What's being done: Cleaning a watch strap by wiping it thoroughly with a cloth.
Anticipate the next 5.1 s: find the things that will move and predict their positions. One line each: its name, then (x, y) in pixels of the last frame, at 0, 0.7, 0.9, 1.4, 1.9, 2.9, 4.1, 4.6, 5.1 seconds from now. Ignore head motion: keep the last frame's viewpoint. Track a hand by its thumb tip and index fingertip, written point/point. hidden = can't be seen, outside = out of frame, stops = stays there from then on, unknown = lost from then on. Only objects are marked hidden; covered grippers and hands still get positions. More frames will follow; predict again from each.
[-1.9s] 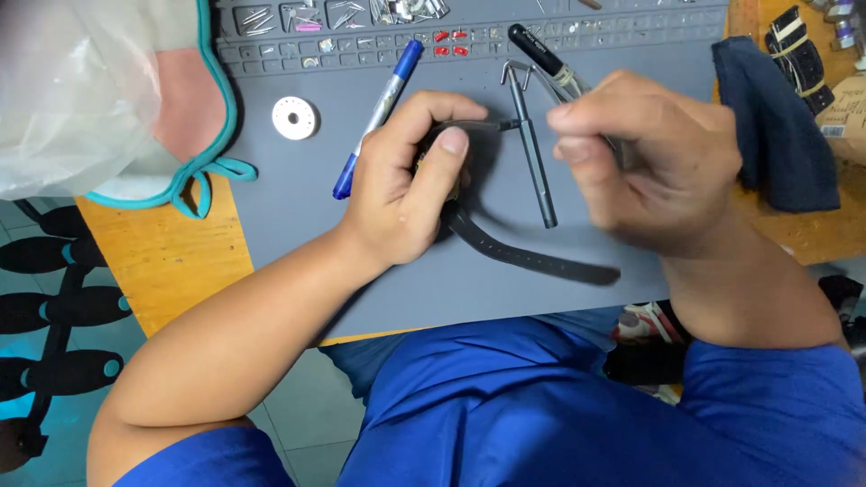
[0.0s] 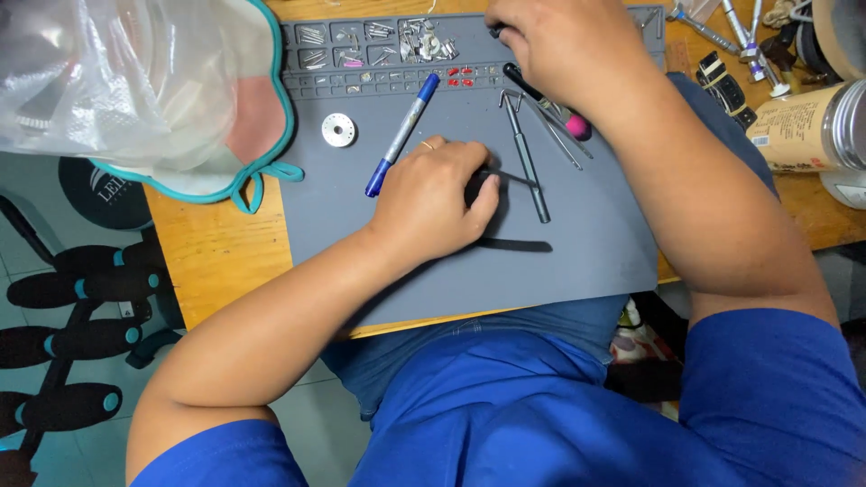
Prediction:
dark navy cleaning cloth: (724, 124) (724, 124) (724, 124) (707, 123) (749, 75) (564, 65) (548, 113) (545, 106) (556, 123)
wristwatch with black strap: (474, 203) (508, 211) stops
small black strap keeper loop: (497, 30) (508, 118) (513, 153) (520, 155) (520, 163) hidden hidden hidden hidden
left hand: (493, 179)/(487, 167) (515, 171)/(519, 145) (514, 172)/(510, 150) (519, 175)/(523, 144) (518, 176)/(519, 151) (579, 120)/(585, 105) (576, 148)/(579, 138) (594, 115)/(596, 101) (585, 130)/(587, 116)
right hand: (508, 29)/(499, 20) (519, 151)/(505, 152) (531, 161)/(523, 130) (705, 158)/(721, 132) (807, 94)/(807, 93) (590, 111)/(592, 99) (571, 137)/(588, 139) (589, 118)/(581, 104) (602, 114)/(586, 105)

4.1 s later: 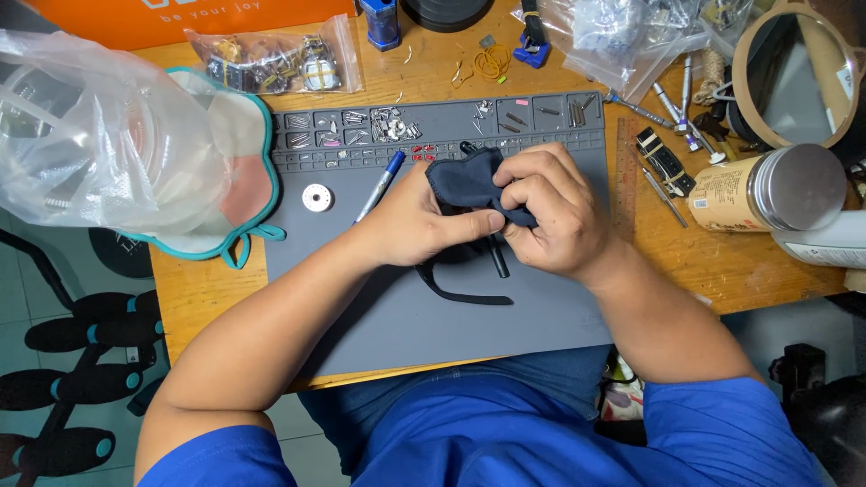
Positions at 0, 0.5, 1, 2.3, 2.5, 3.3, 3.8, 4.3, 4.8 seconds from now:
dark navy cleaning cloth: (474, 187) (468, 182) (478, 196) (507, 228) (509, 206) (521, 159) (513, 142) (512, 156) (537, 165)
small black strap keeper loop: hidden hidden hidden (529, 194) (507, 185) (543, 173) (519, 189) hidden hidden
left hand: (502, 215)/(505, 207) (506, 190)/(508, 178) (504, 201)/(507, 189) (501, 204)/(505, 195) (494, 190)/(500, 182) (504, 253)/(472, 267) (503, 208)/(507, 193) (506, 214)/(495, 196) (492, 211)/(513, 194)
right hand: (489, 207)/(507, 208) (507, 191)/(496, 181) (513, 189)/(500, 182) (543, 197)/(534, 189) (529, 201)/(541, 199) (541, 166)/(559, 186) (520, 188)/(530, 189) (511, 191)/(529, 200) (526, 188)/(529, 210)

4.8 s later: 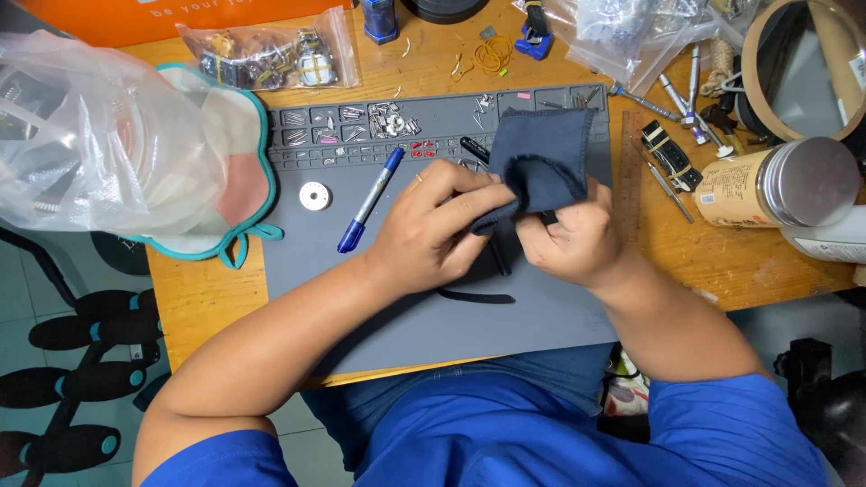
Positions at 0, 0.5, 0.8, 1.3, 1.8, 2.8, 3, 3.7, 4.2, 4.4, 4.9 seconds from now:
dark navy cleaning cloth: (539, 162) (512, 152) (518, 171) (501, 169) (502, 168) (495, 201) (495, 197) (500, 189) (495, 192) stops
left hand: (492, 210)/(514, 193) (488, 194)/(497, 178) (492, 204)/(502, 195) (489, 200)/(486, 189) (499, 210)/(502, 183) (492, 217)/(480, 223) (492, 214)/(489, 216) (506, 224)/(502, 200) (506, 218)/(494, 208) (501, 218)/(486, 216) (482, 195)/(508, 186)
right hand: (527, 185)/(531, 207) (516, 188)/(518, 190) (514, 196)/(522, 203) (499, 211)/(516, 198) (518, 198)/(526, 193) (513, 225)/(517, 221) (514, 223)/(518, 218) (514, 222)/(516, 217) (517, 218)/(519, 213) (517, 219)/(516, 216) (506, 198)/(515, 197)

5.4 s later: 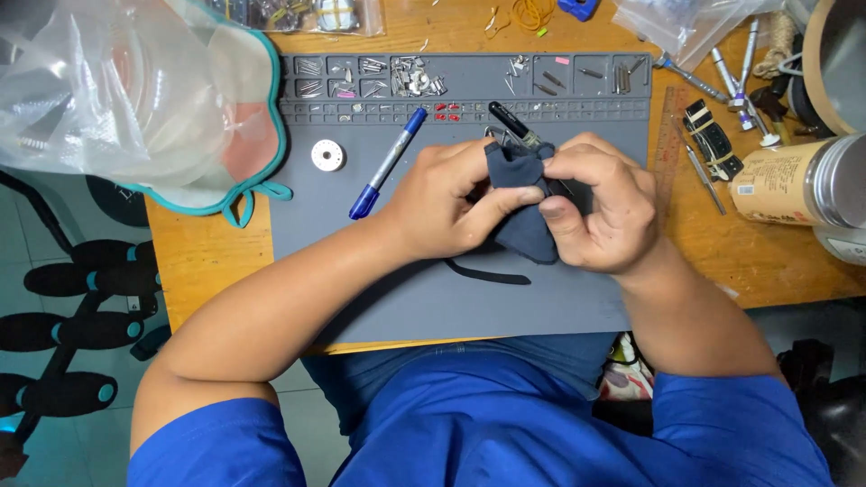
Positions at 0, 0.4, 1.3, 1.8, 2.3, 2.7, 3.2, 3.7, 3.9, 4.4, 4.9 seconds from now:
dark navy cleaning cloth: (521, 196) (538, 151) (529, 117) (537, 152) (535, 102) (623, 157) (533, 210) (496, 236) (500, 238) (505, 238) (512, 222)
small black strap keeper loop: hidden hidden (533, 143) (570, 138) (493, 204) (656, 259) (600, 176) (575, 166) (562, 177) (548, 181) (543, 172)
left hand: (532, 183)/(510, 186) (494, 158)/(527, 111) (512, 160)/(513, 167) (513, 152)/(521, 178) (487, 122)/(526, 85) (520, 181)/(516, 66) (530, 185)/(557, 170) (518, 181)/(530, 223) (529, 176)/(525, 221) (530, 176)/(526, 219) (520, 174)/(512, 185)
right hand: (544, 192)/(542, 171) (568, 171)/(559, 173) (534, 163)/(553, 134) (582, 147)/(588, 127) (508, 214)/(500, 194) (667, 252)/(677, 231) (594, 196)/(628, 179) (566, 194)/(605, 166) (555, 207)/(590, 176) (545, 208)/(577, 181) (542, 200)/(569, 177)

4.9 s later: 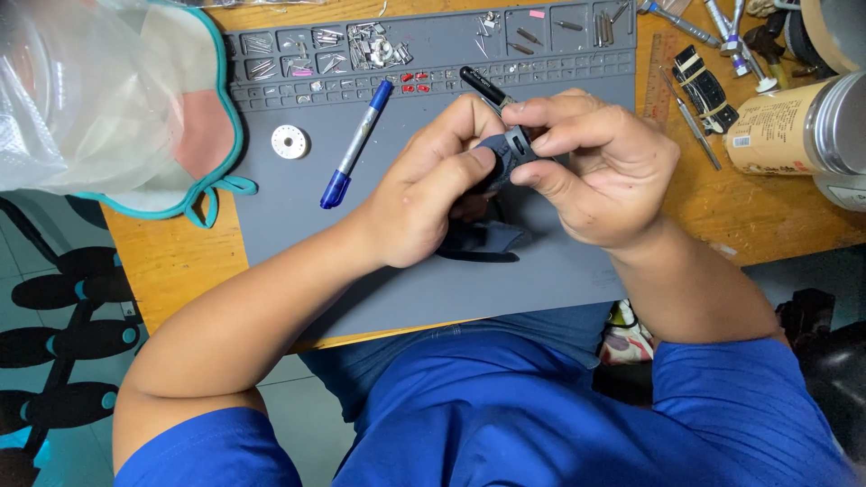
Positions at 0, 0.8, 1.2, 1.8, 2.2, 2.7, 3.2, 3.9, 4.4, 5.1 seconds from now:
dark navy cleaning cloth: (487, 203) (486, 209) (486, 183) (527, 182) (526, 186) (532, 206) (522, 218) (535, 176) (571, 140) (594, 128)
small black strap keeper loop: (518, 145) (521, 146) (518, 134) (526, 167) (518, 180) (523, 171) (513, 171) (500, 171) hidden hidden
left hand: (490, 150)/(483, 162) (507, 144)/(503, 164) (512, 151)/(517, 123) (538, 180)/(545, 136) (535, 188)/(533, 159) (533, 190)/(536, 162) (542, 184)/(551, 155) (517, 186)/(536, 181) (518, 177)/(536, 178) (517, 174)/(533, 166)
right hand: (519, 176)/(546, 148) (535, 157)/(542, 115) (537, 138)/(538, 140) (582, 143)/(576, 155) (605, 147)/(593, 157) (643, 182)/(602, 86) (556, 157)/(531, 152) (599, 129)/(563, 131) (623, 112)/(580, 120) (655, 98)/(608, 105)

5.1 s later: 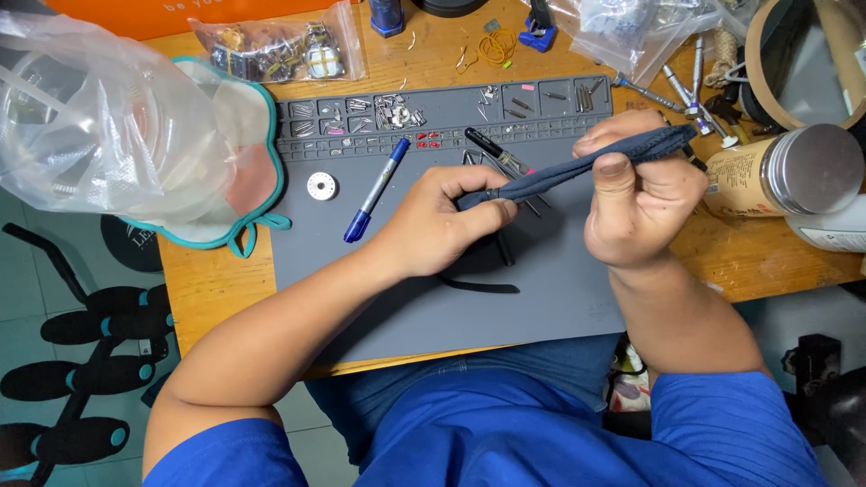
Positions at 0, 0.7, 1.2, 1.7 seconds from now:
dark navy cleaning cloth: (568, 169) (591, 157) (590, 156) (711, 92)
left hand: (510, 206)/(523, 201) (500, 205)/(509, 209) (499, 212)/(513, 214) (503, 192)/(515, 169)
right hand: (608, 145)/(578, 152) (649, 130)/(617, 137) (653, 126)/(622, 130) (821, 87)/(783, 83)

